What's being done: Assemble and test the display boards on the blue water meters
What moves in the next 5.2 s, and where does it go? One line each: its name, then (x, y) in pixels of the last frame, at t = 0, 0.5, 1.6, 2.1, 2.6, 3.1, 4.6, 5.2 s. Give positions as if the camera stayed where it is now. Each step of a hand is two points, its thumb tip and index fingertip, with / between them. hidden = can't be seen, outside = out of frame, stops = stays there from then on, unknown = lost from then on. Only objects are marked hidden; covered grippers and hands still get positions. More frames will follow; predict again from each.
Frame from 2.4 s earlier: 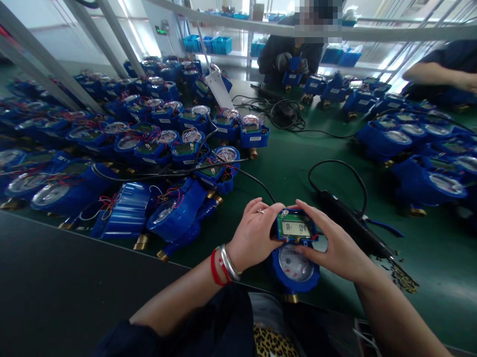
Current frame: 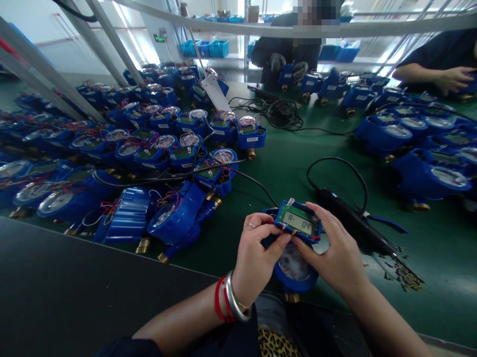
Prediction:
green LCD display board in blue holder: (299, 220) (299, 221) (298, 222) (296, 223) (295, 223) (294, 224) (289, 223) (289, 225)
left hand: (286, 235)/(288, 238) (284, 238)/(286, 240) (281, 239)/(281, 242) (281, 237)/(282, 239) (281, 239)/(282, 242) (280, 238)/(278, 244) (279, 241)/(276, 246) (276, 238)/(274, 244)
right hand: (296, 235)/(305, 205) (296, 235)/(307, 206) (293, 237)/(306, 206) (292, 238)/(303, 207) (291, 239)/(303, 208) (290, 239)/(300, 209) (292, 233)/(295, 212) (294, 240)/(291, 209)

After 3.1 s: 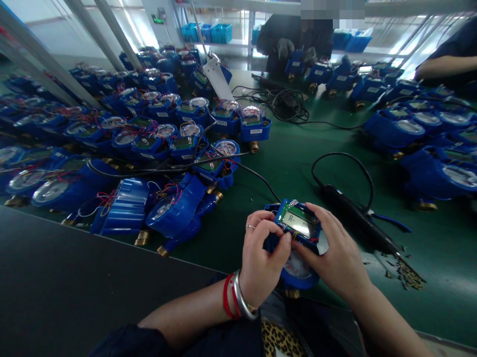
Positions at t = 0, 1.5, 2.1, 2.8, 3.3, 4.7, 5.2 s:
green LCD display board in blue holder: (299, 221) (293, 219) (293, 222) (301, 222) (297, 210) (282, 212) (282, 214)
blue water meter with round dial: (297, 254) (296, 251) (297, 252) (300, 252) (299, 245) (289, 248) (289, 251)
left hand: (283, 235)/(282, 241) (283, 238)/(280, 243) (280, 235)/(278, 241) (294, 241)/(288, 216) (294, 233)/(303, 223) (282, 233)/(288, 226) (281, 232)/(287, 225)
right hand: (294, 236)/(305, 206) (297, 230)/(301, 208) (298, 238)/(296, 206) (305, 236)/(297, 199) (304, 226)/(295, 185) (298, 237)/(295, 233) (300, 235)/(296, 235)

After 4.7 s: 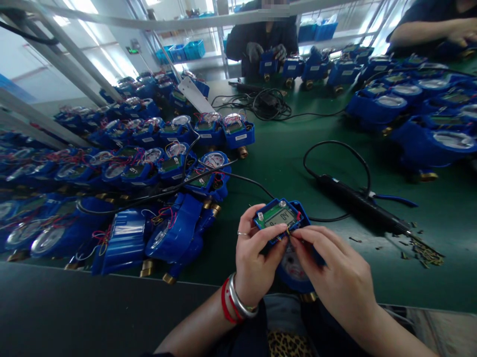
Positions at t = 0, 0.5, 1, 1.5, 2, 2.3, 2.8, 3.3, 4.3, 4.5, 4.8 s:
right hand: (299, 239)/(294, 236) (300, 237)/(296, 237) (295, 243)/(290, 237) (298, 242)/(296, 240) (299, 248)/(292, 243) (301, 247)/(291, 240) (301, 244)/(293, 242) (303, 249)/(294, 244) (304, 240)/(302, 242) (305, 242)/(300, 243) (302, 247)/(295, 237)

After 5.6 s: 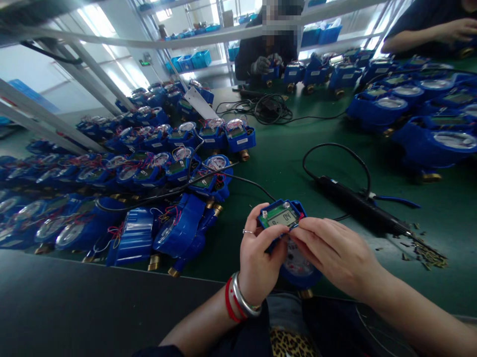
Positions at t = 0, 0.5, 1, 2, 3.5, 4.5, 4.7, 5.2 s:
right hand: (299, 243)/(292, 237) (295, 239)/(291, 235) (294, 242)/(286, 237) (296, 238)/(289, 236) (294, 240)/(288, 233) (297, 241)/(288, 236) (297, 243)/(288, 239) (297, 232)/(298, 214)

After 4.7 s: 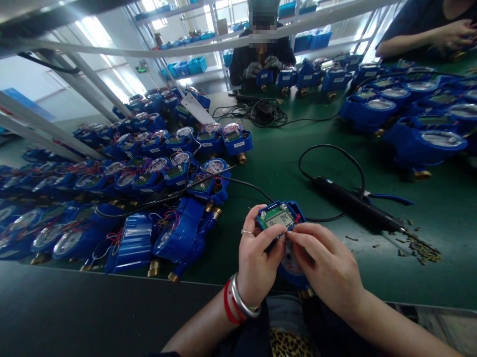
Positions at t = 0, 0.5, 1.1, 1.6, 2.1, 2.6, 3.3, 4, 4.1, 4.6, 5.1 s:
left hand: (279, 235)/(286, 232) (278, 234)/(284, 230) (276, 235)/(280, 232) (275, 237)/(280, 235) (285, 238)/(283, 233) (282, 231)/(275, 206) (282, 229)/(257, 195) (273, 225)/(268, 206) (272, 224)/(268, 207) (266, 225)/(266, 207) (265, 227)/(261, 207)
right hand: (295, 242)/(286, 239) (294, 232)/(294, 214) (301, 225)/(298, 216) (290, 216)/(288, 226) (289, 217)/(291, 229) (288, 218)/(294, 226) (290, 216)/(294, 228) (289, 218)/(297, 235) (288, 219)/(297, 238) (295, 233)/(285, 205) (287, 231)/(278, 203)

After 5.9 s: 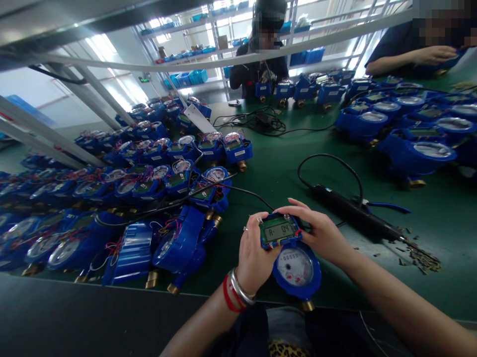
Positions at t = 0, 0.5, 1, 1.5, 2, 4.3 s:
green LCD display board in blue holder: (278, 230) (276, 236) (283, 237) (283, 237) (280, 233) (304, 229)
blue water meter with round dial: (292, 260) (292, 260) (298, 260) (298, 261) (294, 259) (298, 231)
left hand: (274, 240)/(267, 216) (271, 241)/(270, 221) (280, 237)/(275, 223) (281, 237)/(276, 223) (281, 237)/(269, 223) (292, 238)/(279, 211)
right hand: (294, 228)/(276, 215) (290, 230)/(277, 212) (304, 245)/(300, 241) (298, 234)/(291, 242) (295, 231)/(288, 236) unknown

